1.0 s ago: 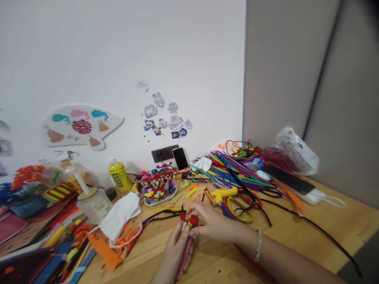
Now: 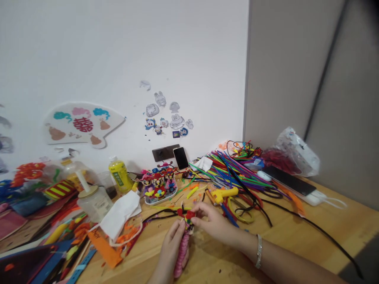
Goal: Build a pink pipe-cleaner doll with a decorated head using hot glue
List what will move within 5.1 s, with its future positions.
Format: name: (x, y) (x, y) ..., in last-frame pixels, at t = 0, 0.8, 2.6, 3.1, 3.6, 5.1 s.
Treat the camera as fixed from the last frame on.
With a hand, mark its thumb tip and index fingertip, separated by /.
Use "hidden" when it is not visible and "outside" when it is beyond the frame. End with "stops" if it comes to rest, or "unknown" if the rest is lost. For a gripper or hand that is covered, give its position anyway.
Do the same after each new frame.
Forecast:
pink pipe-cleaner doll body: (182, 254) (184, 257) hidden hidden (181, 257) (171, 250)
doll head with red decorations: (188, 220) (189, 223) hidden hidden hidden (177, 219)
mint-green pipe-cleaner flower: hidden hidden hidden (115, 272) (115, 189) (164, 189)
right hand: (192, 220)/(191, 216) (192, 222)/(191, 221) (132, 269)/(128, 269) outside/(124, 270) (141, 204)/(140, 202) (167, 184)/(166, 182)

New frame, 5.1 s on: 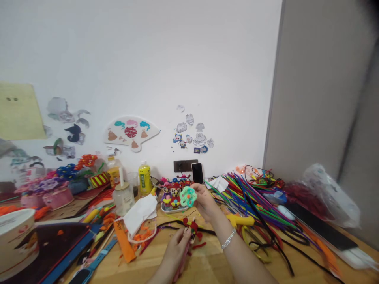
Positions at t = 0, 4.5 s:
pink pipe-cleaner doll body: (184, 259) (190, 240)
doll head with red decorations: (192, 230) (200, 226)
mint-green pipe-cleaner flower: (188, 197) (178, 179)
left hand: (193, 228)/(192, 238) (199, 237)/(199, 235)
right hand: (192, 193)/(190, 191) (202, 225)/(202, 228)

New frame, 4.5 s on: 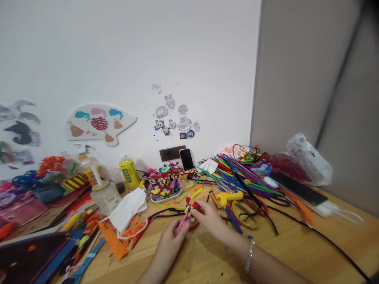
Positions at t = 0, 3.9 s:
right hand: (192, 210)/(192, 213) (278, 175)/(285, 173)

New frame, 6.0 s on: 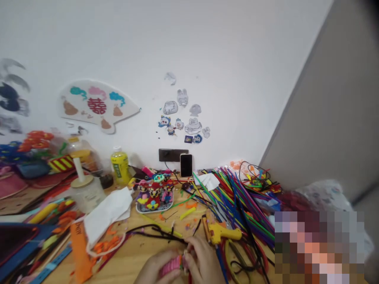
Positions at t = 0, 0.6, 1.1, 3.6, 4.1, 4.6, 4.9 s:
pink pipe-cleaner doll body: (171, 267) (159, 254) (154, 251) outside outside outside outside
doll head with red decorations: (185, 262) outside outside (176, 247) (178, 249) (181, 252) (176, 255)
left hand: (180, 275)/(181, 268) (168, 253)/(170, 246) (162, 250)/(165, 243) (174, 254)/(175, 250) unknown
right hand: (187, 255)/(183, 244) (196, 264)/(182, 259) outside (293, 242)/(306, 240) (327, 259)/(323, 244) (249, 236)/(243, 228) (179, 248)/(178, 256)

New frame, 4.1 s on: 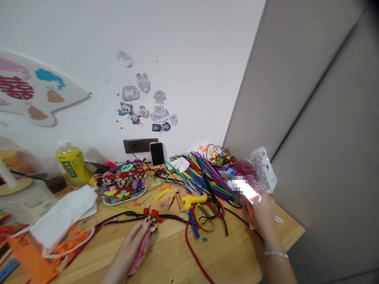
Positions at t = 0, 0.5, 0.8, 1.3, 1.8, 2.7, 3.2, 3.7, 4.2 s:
pink pipe-cleaner doll body: (143, 252) (145, 253) (143, 254) (145, 244) (147, 236) (153, 237) (157, 232) (149, 236) (148, 240)
doll head with red decorations: (155, 221) (157, 222) (153, 225) (156, 227) (160, 223) (164, 224) (164, 223) (158, 223) (156, 227)
right hand: (258, 197)/(257, 190) (210, 195)/(207, 191) (154, 218)/(155, 225) (162, 219)/(160, 230) (166, 214)/(163, 223) (166, 215)/(163, 215) (169, 214)/(166, 212) (165, 214)/(160, 218) (160, 219)/(156, 229)

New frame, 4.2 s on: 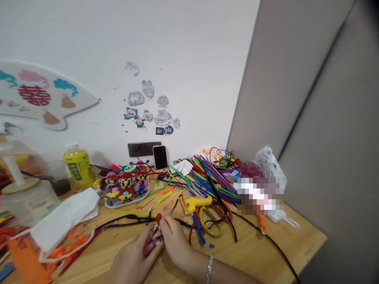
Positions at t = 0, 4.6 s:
doll head with red decorations: (158, 230) (176, 246)
large smartphone: (258, 196) (199, 215)
left hand: (156, 240)/(155, 225) (171, 262)/(170, 245)
right hand: (162, 221)/(158, 232) (196, 226)/(195, 220)

